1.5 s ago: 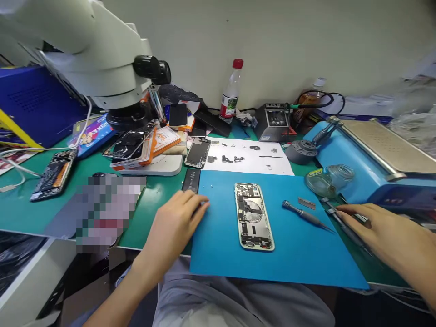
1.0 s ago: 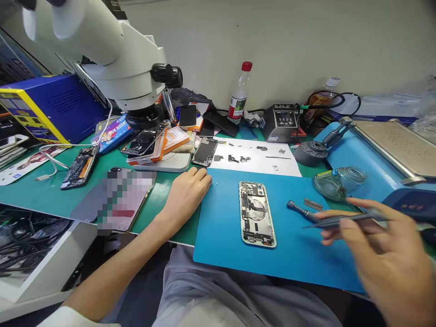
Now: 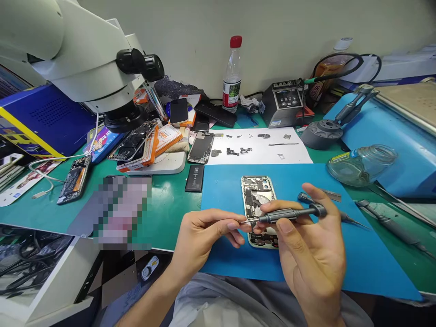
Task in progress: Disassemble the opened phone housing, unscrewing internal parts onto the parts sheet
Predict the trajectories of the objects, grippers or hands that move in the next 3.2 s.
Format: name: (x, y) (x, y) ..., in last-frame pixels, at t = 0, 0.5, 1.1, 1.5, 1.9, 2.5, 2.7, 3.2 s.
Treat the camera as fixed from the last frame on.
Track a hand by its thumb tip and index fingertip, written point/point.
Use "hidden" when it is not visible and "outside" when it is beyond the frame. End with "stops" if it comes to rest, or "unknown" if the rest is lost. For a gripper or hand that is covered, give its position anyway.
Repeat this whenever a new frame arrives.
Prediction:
dark precision screwdriver with silver rings: (286, 215) (286, 214) (282, 214) (315, 215) (273, 226) (266, 224) (266, 220) (268, 218)
left hand: (241, 216)/(245, 219) (239, 216)/(248, 215) (241, 224)/(251, 220) (238, 233)/(246, 238) (246, 245)/(252, 235) stops
right hand: (283, 214)/(302, 186) (281, 213)/(305, 185) (281, 212)/(295, 183) (291, 213)/(341, 176) (262, 228)/(271, 195) (258, 223)/(260, 188) (260, 220)/(261, 188) (260, 216)/(261, 186)

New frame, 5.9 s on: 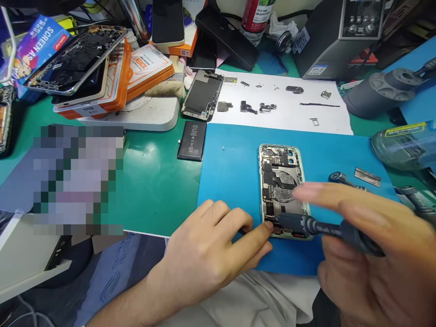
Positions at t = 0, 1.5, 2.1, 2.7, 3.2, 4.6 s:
dark precision screwdriver with silver rings: (327, 229) (432, 222) (286, 172) (344, 204) (343, 201) outside
left hand: (267, 239)/(269, 225) (272, 242)/(277, 226) (281, 225)/(270, 229) (294, 229)/(333, 217) (289, 223)/(324, 212) (264, 207)/(282, 206)
right hand: (303, 222)/(338, 213) (329, 204)/outside (280, 170)/(274, 148) (392, 205)/(384, 151) (374, 204)/(383, 153) unknown

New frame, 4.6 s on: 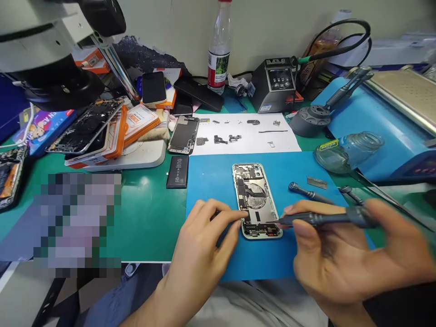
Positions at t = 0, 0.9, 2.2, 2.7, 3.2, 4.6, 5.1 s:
dark precision screwdriver with silver rings: (326, 219) (295, 225) hidden (363, 212) stops
gray precision screwdriver with thick grip: (354, 197) (354, 197) (354, 197) (364, 199) (425, 193) (277, 206) (289, 203)
left hand: (234, 219)/(247, 215) (237, 220)/(245, 219) (212, 187)/(207, 189) (221, 210)/(205, 240) (203, 198)/(203, 227) (233, 219)/(238, 215) (238, 230)/(241, 202)
right hand: (287, 213)/(360, 183) (279, 222)/(288, 200) unknown

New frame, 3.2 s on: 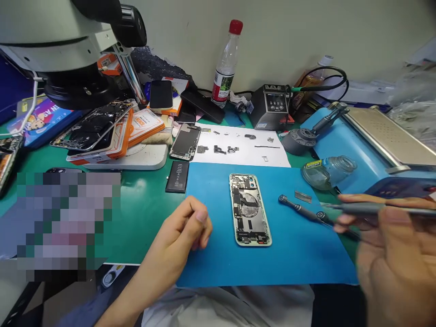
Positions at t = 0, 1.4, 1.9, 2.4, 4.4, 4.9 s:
gray precision screwdriver with thick grip: (381, 211) (269, 215) (280, 213) (285, 245) (347, 227) (346, 212)
left hand: (205, 203)/(202, 231) (230, 224)/(235, 221) (233, 235)/(238, 209) (215, 213)/(224, 218) (237, 246)/(240, 237) (239, 239)/(239, 229)
right hand: (369, 203)/(383, 192) (262, 216)/(281, 186) (285, 210)/(293, 183) (259, 235)/(250, 217) (349, 226)/(387, 203) (355, 213)/(341, 198)

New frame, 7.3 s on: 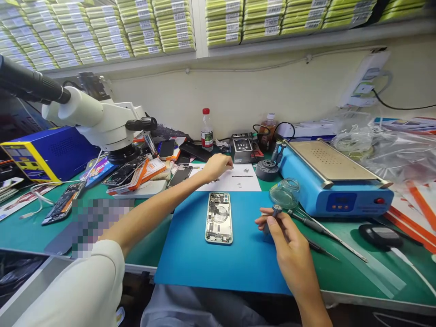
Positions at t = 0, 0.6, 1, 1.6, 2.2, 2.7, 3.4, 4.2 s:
dark precision screwdriver with silver rings: (317, 248) (317, 248) (317, 248) (317, 248) (317, 248) (317, 248) (302, 239) (301, 237)
gray precision screwdriver with slim dark neck: (272, 218) (273, 218) (276, 217) (273, 217) (269, 217) (265, 226) (268, 231) (268, 231)
small black and silver phone speaker module: hidden hidden (193, 231) (193, 231) (193, 231) (193, 232) (216, 236) (219, 237)
left hand: (238, 167)/(236, 160) (195, 228)/(196, 233) (188, 213)/(197, 213) (181, 209)/(188, 208) (183, 210)/(185, 212) (181, 227)/(185, 228) (218, 235)/(216, 233) (214, 242)/(225, 236)

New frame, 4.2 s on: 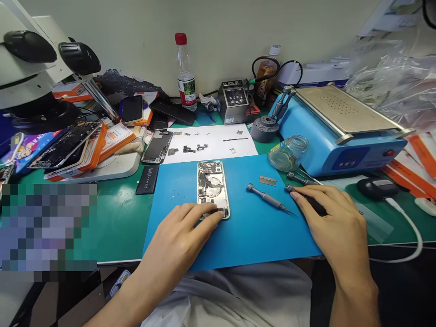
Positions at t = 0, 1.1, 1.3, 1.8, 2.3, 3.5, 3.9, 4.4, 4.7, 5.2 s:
dark precision screwdriver with silver rings: (311, 203) (296, 202) (296, 202) (296, 202) (296, 202) (296, 202) (296, 202) (296, 202) hidden hidden
gray precision screwdriver with thick grip: (302, 180) (306, 168) (307, 164) (172, 180) (224, 192) (222, 199) (222, 200) (224, 198) (254, 193) (225, 186)
left hand: (210, 222)/(223, 212) (221, 247)/(223, 215) (226, 254)/(222, 214) (226, 246)/(220, 205) (213, 229)/(221, 212) (205, 228)/(220, 217) (205, 228)/(221, 215) (205, 227)/(221, 215) (205, 228)/(221, 216) (195, 224)/(222, 213)

